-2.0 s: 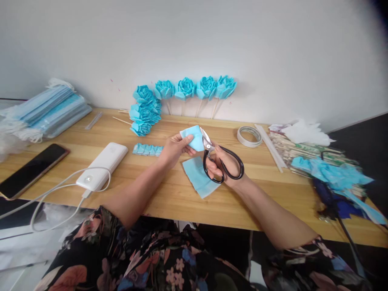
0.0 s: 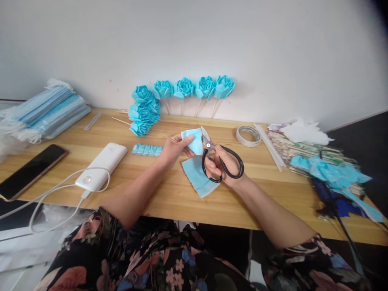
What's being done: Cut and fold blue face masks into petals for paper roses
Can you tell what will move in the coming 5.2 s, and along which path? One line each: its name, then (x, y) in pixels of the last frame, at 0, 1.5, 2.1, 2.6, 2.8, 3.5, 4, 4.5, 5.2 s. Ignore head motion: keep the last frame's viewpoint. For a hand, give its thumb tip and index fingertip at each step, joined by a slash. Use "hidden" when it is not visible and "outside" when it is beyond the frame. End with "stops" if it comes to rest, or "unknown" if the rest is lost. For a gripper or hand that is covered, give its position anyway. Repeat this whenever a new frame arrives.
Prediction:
black-handled scissors: (218, 158) (218, 158) (220, 157) (219, 157) (224, 153) (237, 169) (246, 190) (230, 197) (248, 175)
small folded blue mask piece: (193, 141) (192, 140) (193, 141) (190, 140) (188, 138) (184, 145) (188, 152) (186, 155) (182, 158)
left hand: (198, 136)/(193, 144) (197, 136)/(192, 143) (198, 137)/(192, 144) (195, 136)/(189, 143) (192, 133)/(186, 139) (188, 141)/(179, 146) (192, 155)/(182, 155) (201, 146)/(205, 144) (178, 123)/(189, 121)
right hand: (215, 142)/(199, 146) (218, 142)/(202, 151) (217, 141)/(200, 146) (215, 142)/(201, 149) (226, 137)/(204, 139) (237, 154)/(212, 161) (245, 179)/(224, 176) (230, 181)/(209, 184) (198, 158)/(196, 163)

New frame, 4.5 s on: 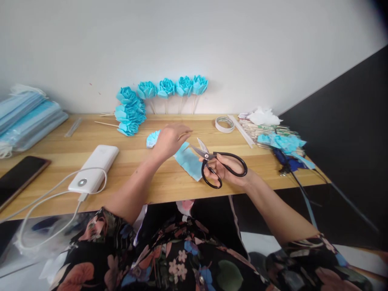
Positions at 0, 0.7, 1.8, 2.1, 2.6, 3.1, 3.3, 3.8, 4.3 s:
black-handled scissors: (218, 164) (229, 151) stops
strip of folded blue petals: (153, 139) (153, 139) (148, 140) (147, 141) (145, 142) (149, 138) stops
left hand: (189, 134)/(193, 133) (167, 117)/(175, 115) (143, 128)/(155, 130) (161, 163)/(164, 157) (164, 162)/(165, 155) (162, 161)/(163, 157) stops
right hand: (216, 154)/(201, 163) (188, 146)/(187, 150) (163, 132)/(164, 137) (165, 137)/(165, 140) (164, 137)/(164, 141) (165, 139)/(162, 133) (165, 139)/(161, 135) (167, 133)/(163, 129) (158, 135)/(157, 137)

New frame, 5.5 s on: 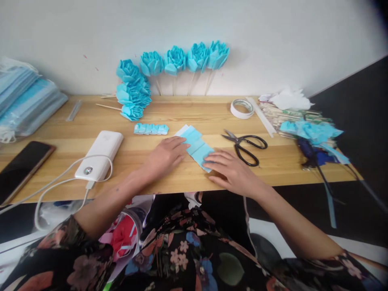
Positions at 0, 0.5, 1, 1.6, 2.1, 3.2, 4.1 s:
rectangular blue mask sheet: (202, 154) (215, 150) (215, 149) (221, 135) (204, 105) (194, 125) (198, 123)
left hand: (182, 155)/(189, 147) (197, 156)/(198, 152) (200, 158)/(201, 153) (207, 145)/(208, 140) (191, 107)/(192, 120) (187, 110)/(188, 115) (197, 115)/(195, 121)
right hand: (210, 177)/(202, 169) (236, 150)/(230, 147) (246, 148)/(241, 139) (232, 132)/(233, 135) (227, 90)/(226, 103) (201, 120)/(195, 106) (202, 117)/(202, 119)

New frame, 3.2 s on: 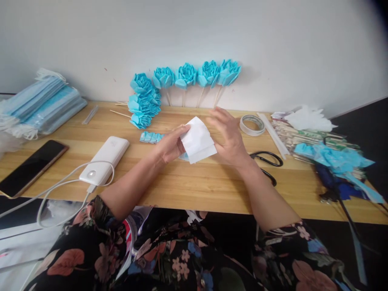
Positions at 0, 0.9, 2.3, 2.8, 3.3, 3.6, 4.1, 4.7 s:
rectangular blue mask sheet: (198, 140) (201, 140) (205, 137) (206, 136) (206, 141) (202, 142) (201, 137) (199, 131)
left hand: (192, 125)/(193, 129) (201, 130)/(199, 136) (204, 137)/(200, 136) (202, 134)/(198, 139) (202, 137)/(201, 133) (201, 137)/(197, 140) (201, 133)/(194, 135) (195, 126)/(190, 128)
right hand: (205, 136)/(200, 121) (207, 132)/(207, 134) (211, 128)/(211, 133) (212, 127)/(212, 132) (210, 130)/(208, 133) (202, 138)/(202, 130) (206, 138)/(206, 119) (207, 136)/(207, 117)

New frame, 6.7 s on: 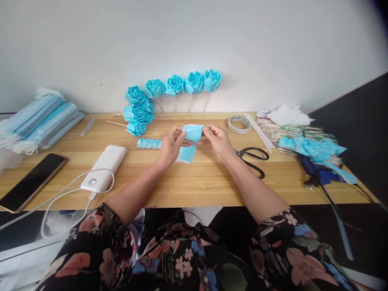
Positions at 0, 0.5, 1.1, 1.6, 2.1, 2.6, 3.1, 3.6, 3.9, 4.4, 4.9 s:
rectangular blue mask sheet: (193, 133) (203, 141) (199, 136) (198, 141) (200, 140) (200, 140) (201, 140) (195, 139) (191, 136) (190, 135) (196, 139)
left hand: (189, 131)/(183, 133) (198, 145)/(197, 148) (194, 139)/(191, 142) (191, 142)/(191, 145) (194, 143)/(192, 147) (195, 141)/(192, 148) (195, 140)/(194, 143) (194, 139)/(189, 142) (188, 135)/(183, 139) (188, 133)/(183, 136) (194, 137)/(189, 140)
right hand: (203, 126)/(200, 132) (197, 138)/(193, 122) (194, 136)/(198, 117) (197, 134)/(200, 138) (200, 131)/(201, 133) (203, 129)/(203, 133) (203, 130)/(202, 134) (192, 143)/(192, 125) (199, 139)/(196, 123) (197, 140)/(193, 125) (199, 130)/(208, 141)

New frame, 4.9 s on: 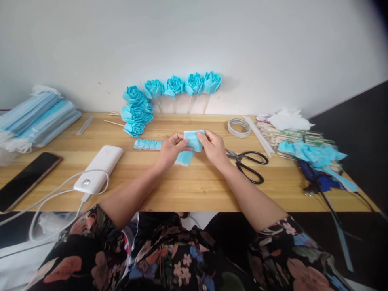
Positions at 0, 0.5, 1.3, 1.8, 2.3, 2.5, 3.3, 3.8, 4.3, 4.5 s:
rectangular blue mask sheet: (194, 141) (195, 140) (193, 141) (196, 147) (189, 138) (189, 137) (187, 138) (185, 136) (191, 142) (192, 143)
left hand: (191, 140)/(186, 142) (193, 140)/(187, 144) (193, 138)/(190, 144) (195, 146)/(192, 152) (190, 137)/(191, 137) (192, 139)/(192, 138) (188, 136)/(189, 135) (186, 134)/(186, 134) (193, 141)/(193, 141) (195, 141)/(195, 141)
right hand: (197, 132)/(206, 144) (204, 129)/(206, 140) (203, 130)/(201, 136) (193, 140)/(194, 144) (197, 135)/(193, 124) (189, 142)/(190, 126) (196, 138)/(193, 123) (192, 143)/(189, 130) (192, 135)/(202, 145) (197, 132)/(205, 144)

